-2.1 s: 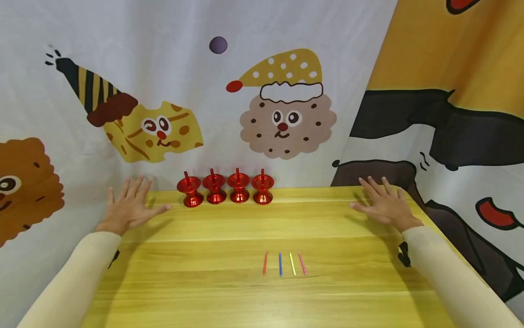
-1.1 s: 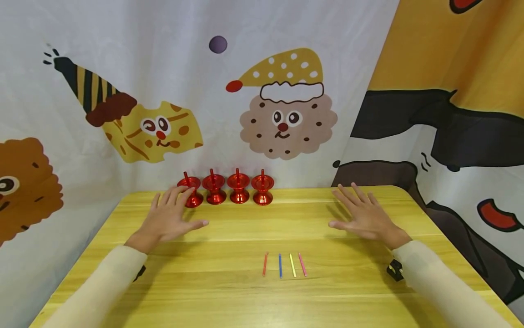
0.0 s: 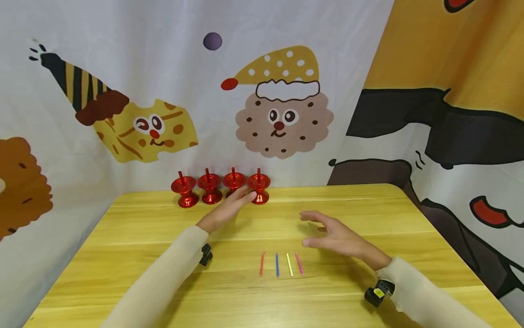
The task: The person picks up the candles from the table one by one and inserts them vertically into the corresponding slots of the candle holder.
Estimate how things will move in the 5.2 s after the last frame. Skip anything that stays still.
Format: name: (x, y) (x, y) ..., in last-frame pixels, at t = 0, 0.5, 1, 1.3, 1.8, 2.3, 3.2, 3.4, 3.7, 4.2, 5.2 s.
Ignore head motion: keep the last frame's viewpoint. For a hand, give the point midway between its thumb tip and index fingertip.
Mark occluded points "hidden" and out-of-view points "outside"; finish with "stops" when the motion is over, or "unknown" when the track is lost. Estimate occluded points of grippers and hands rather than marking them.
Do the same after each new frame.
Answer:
red metal candle holder: (260, 187) (260, 187) (260, 187) (260, 187) (261, 188) (262, 188) (266, 196) (269, 199) (272, 203) (278, 210) (290, 216)
pink candle: (299, 264) (299, 264) (299, 264) (300, 263) (300, 262) (299, 261) (303, 247) (302, 242) (302, 234) (302, 218) (298, 188)
left hand: (253, 189) (258, 186) (256, 183) (258, 183) (259, 185) (259, 185) (260, 193) (264, 195) (267, 199) (275, 206) (289, 214)
right hand: (304, 228) (299, 256) (299, 264) (300, 267) (302, 269) (303, 266) (307, 255) (307, 251) (305, 243) (302, 226) (299, 192)

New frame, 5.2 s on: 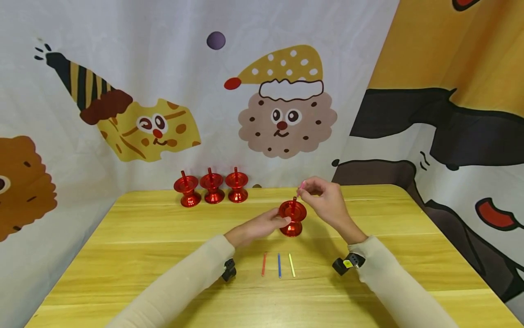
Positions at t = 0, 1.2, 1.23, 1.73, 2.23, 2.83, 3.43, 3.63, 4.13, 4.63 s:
left hand: (292, 214) (296, 216) (296, 216) (278, 210) (239, 191) (239, 182) (235, 182) stops
right hand: (302, 192) (300, 196) (300, 196) (310, 203) (306, 246) (293, 267) (294, 269) (294, 269) (298, 267) (300, 266)

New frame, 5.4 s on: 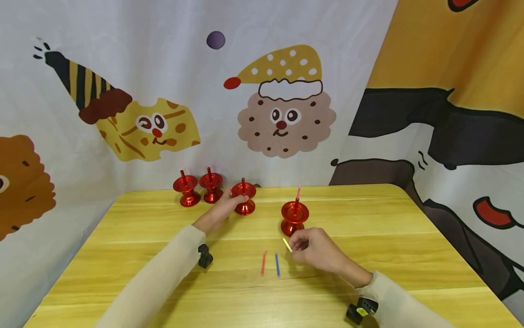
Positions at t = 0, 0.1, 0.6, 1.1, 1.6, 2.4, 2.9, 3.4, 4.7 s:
red metal candle holder: (244, 197) (245, 199) (249, 205) (255, 210) (259, 214) (261, 218) stops
yellow candle: (287, 245) (287, 243) (288, 224) (281, 210) (271, 197) (264, 190) stops
left hand: (244, 191) (245, 192) (250, 199) (256, 204) (262, 210) (266, 213) (266, 213) (266, 213) (255, 206)
right hand: (293, 255) (293, 253) (291, 234) (282, 216) (270, 199) (265, 192) (263, 194) (267, 197) (282, 265)

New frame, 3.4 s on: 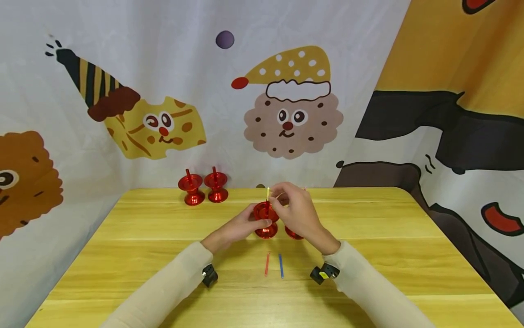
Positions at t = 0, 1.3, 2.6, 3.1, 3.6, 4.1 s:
left hand: (270, 214) (260, 207) (215, 182) (215, 181) (213, 182) (217, 185)
right hand: (273, 197) (286, 267) (284, 270) (285, 269) (287, 269) (290, 269)

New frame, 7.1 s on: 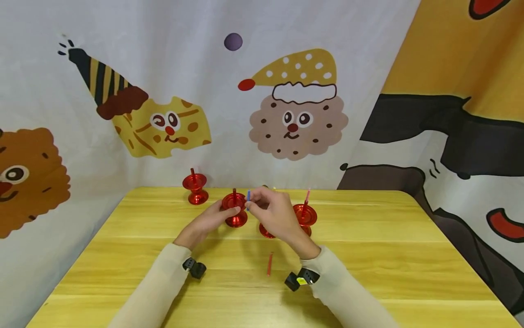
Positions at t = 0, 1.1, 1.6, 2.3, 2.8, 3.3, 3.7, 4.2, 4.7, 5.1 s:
red metal candle holder: (235, 209) (240, 217) stops
left hand: (238, 204) (243, 214) (244, 216) unknown

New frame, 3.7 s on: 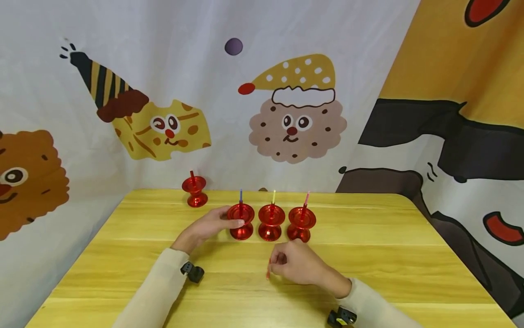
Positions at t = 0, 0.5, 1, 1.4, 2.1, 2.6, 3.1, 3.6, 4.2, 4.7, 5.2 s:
red metal candle holder: (195, 190) (195, 190) (195, 190) (196, 189) (197, 191) (197, 196) (201, 203) (206, 212) (209, 217) stops
orange-red candle: (269, 268) (270, 266) (269, 265) (267, 263) (265, 267) (265, 267) (266, 266) (267, 266) (248, 248) (226, 218) (210, 191)
left hand: (243, 217) (214, 195) (186, 182) (190, 181) (194, 182) (195, 187) (199, 194) (206, 204) (210, 210) stops
right hand: (272, 268) (270, 274) (270, 274) (270, 274) (275, 273) (276, 272) (276, 272) (275, 274) (255, 256) (227, 226) (209, 195)

